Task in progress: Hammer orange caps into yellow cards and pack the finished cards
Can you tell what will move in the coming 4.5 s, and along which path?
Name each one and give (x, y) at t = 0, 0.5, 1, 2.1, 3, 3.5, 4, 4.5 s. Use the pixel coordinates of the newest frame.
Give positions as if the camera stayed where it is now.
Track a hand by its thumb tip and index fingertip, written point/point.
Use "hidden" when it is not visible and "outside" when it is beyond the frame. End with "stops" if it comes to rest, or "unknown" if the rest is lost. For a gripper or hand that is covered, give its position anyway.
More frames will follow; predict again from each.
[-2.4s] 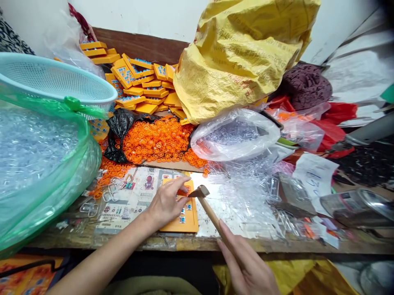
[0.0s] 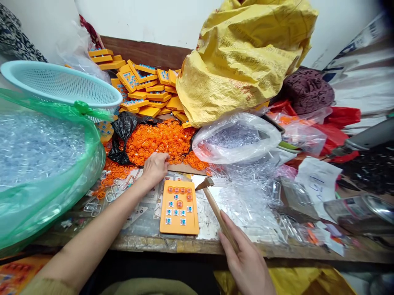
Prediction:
wooden-handled hammer: (219, 216) (220, 216) (214, 236) (212, 238) (233, 227) (210, 241) (203, 236) (220, 221)
left hand: (167, 163)/(170, 161) (168, 163)/(170, 163) (180, 213)/(188, 191) (176, 211)/(180, 186) (173, 173)/(178, 171) (173, 210)/(176, 198) (173, 212)/(174, 192) (175, 168)/(179, 166)
right hand: (223, 230)/(219, 211) (224, 231)/(221, 212) (222, 265)/(218, 238) (220, 266)/(215, 240) (225, 238)/(235, 223) (214, 262)/(211, 237) (213, 261)/(205, 234) (215, 230)/(223, 211)

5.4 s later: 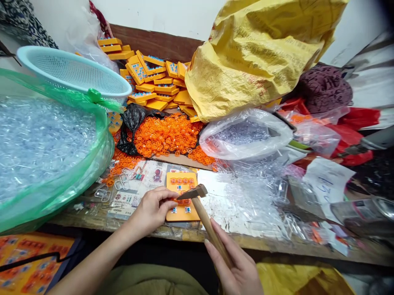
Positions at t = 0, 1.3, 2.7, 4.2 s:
wooden-handled hammer: (209, 226) (232, 220) (220, 249) (217, 235)
left hand: (175, 201)/(181, 199) (181, 157)/(184, 157) (174, 212)/(168, 186) (171, 190)/(172, 180)
right hand: (210, 245)/(209, 223) (222, 214)/(226, 195) (220, 257)/(215, 233) (232, 182)/(222, 175)

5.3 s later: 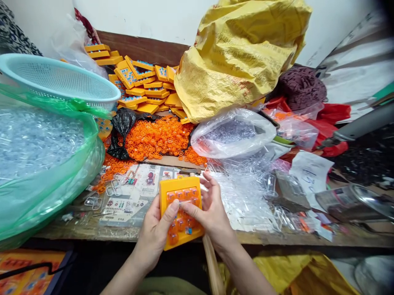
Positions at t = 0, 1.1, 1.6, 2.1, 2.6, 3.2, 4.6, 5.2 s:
yellow plastic card: (182, 211) (179, 201) (180, 201) (178, 200) (177, 199) (177, 195) (176, 181) (178, 202)
left hand: (177, 200)/(174, 185) (179, 195)/(173, 182) (176, 195)/(169, 179) (177, 200)/(173, 187) (171, 197)/(165, 181) (186, 220)/(170, 182) (175, 201)/(175, 187) (188, 215)/(174, 183)
right hand: (182, 203)/(199, 176) (212, 158)/(210, 148) (194, 202)/(195, 201) (191, 200)/(194, 200) (194, 193)/(196, 185) (208, 185)/(210, 179) (60, 159)/(50, 162) (134, 154)/(125, 144)

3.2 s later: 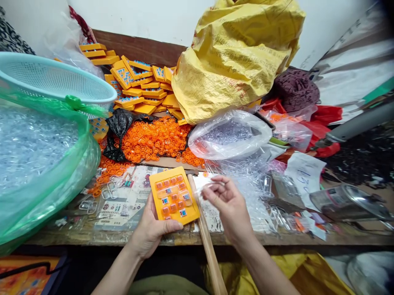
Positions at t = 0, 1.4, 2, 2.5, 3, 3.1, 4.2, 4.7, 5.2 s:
wooden-handled hammer: (204, 232) (204, 232) (204, 232) (204, 232) (204, 232) (204, 232) (198, 209) (195, 201) (216, 212)
yellow plastic card: (174, 197) (173, 184) (175, 206) (177, 201) (178, 203) (173, 204) (136, 198) stops
yellow plastic card: hidden hidden hidden hidden hidden (184, 122) (184, 117) (178, 114) (177, 204)
left hand: (184, 223)/(168, 184) (173, 205)/(172, 190) (185, 218)/(171, 185) (166, 196)/(167, 181) (166, 199)/(166, 183) (161, 193)/(160, 182) (180, 124)/(181, 119) (173, 124)/(178, 122) (204, 233)/(207, 225)
right hand: (205, 187)/(207, 181) (52, 162)/(42, 165) (130, 157)/(120, 147) (174, 206)/(169, 207) (171, 202)/(194, 177) (169, 203)/(188, 179) unknown

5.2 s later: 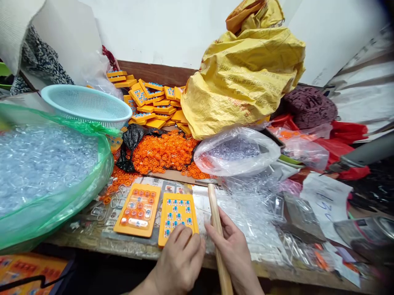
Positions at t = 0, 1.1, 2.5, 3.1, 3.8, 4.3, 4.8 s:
wooden-handled hammer: (218, 232) (225, 232) (231, 227) (221, 227) (218, 229) (223, 229) (228, 229)
yellow plastic card: (178, 219) (190, 217) stops
left hand: (203, 253)/(207, 244) (186, 178)/(190, 178) (195, 191)/(195, 180) (188, 181)/(192, 180) (190, 201)/(194, 185) (188, 175)/(190, 173) (185, 186)/(191, 181)
right hand: (207, 219)/(210, 204) (217, 226)/(222, 213) (225, 234)/(227, 214) (210, 235)/(221, 213) (217, 236)/(214, 216) unknown

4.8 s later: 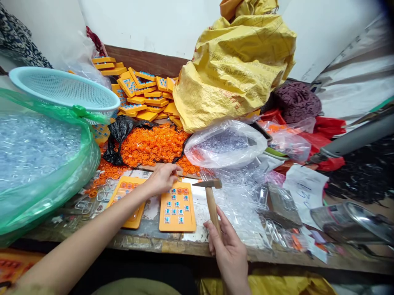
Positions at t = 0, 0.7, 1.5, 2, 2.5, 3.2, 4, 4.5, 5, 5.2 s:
wooden-handled hammer: (214, 218) (200, 213) (213, 216) (216, 216) (199, 212) (197, 214) (187, 221) (198, 223) (200, 209) (192, 205)
left hand: (175, 178)/(181, 173) (173, 191)/(178, 176) (178, 177)/(184, 176) (181, 172)/(183, 174) (166, 193)/(172, 179) (168, 186)/(177, 166) (153, 183)/(150, 173) (156, 180)/(159, 182) (172, 187)/(181, 173) (170, 187)/(180, 172)
right hand: (210, 223)/(215, 206) (201, 223)/(198, 201) (207, 220)/(208, 203) (212, 219)/(219, 204) (198, 221)/(197, 201) (195, 220)/(194, 201) (188, 229)/(187, 203) (197, 227)/(194, 208) (199, 215)/(197, 199) (195, 215)/(190, 197)

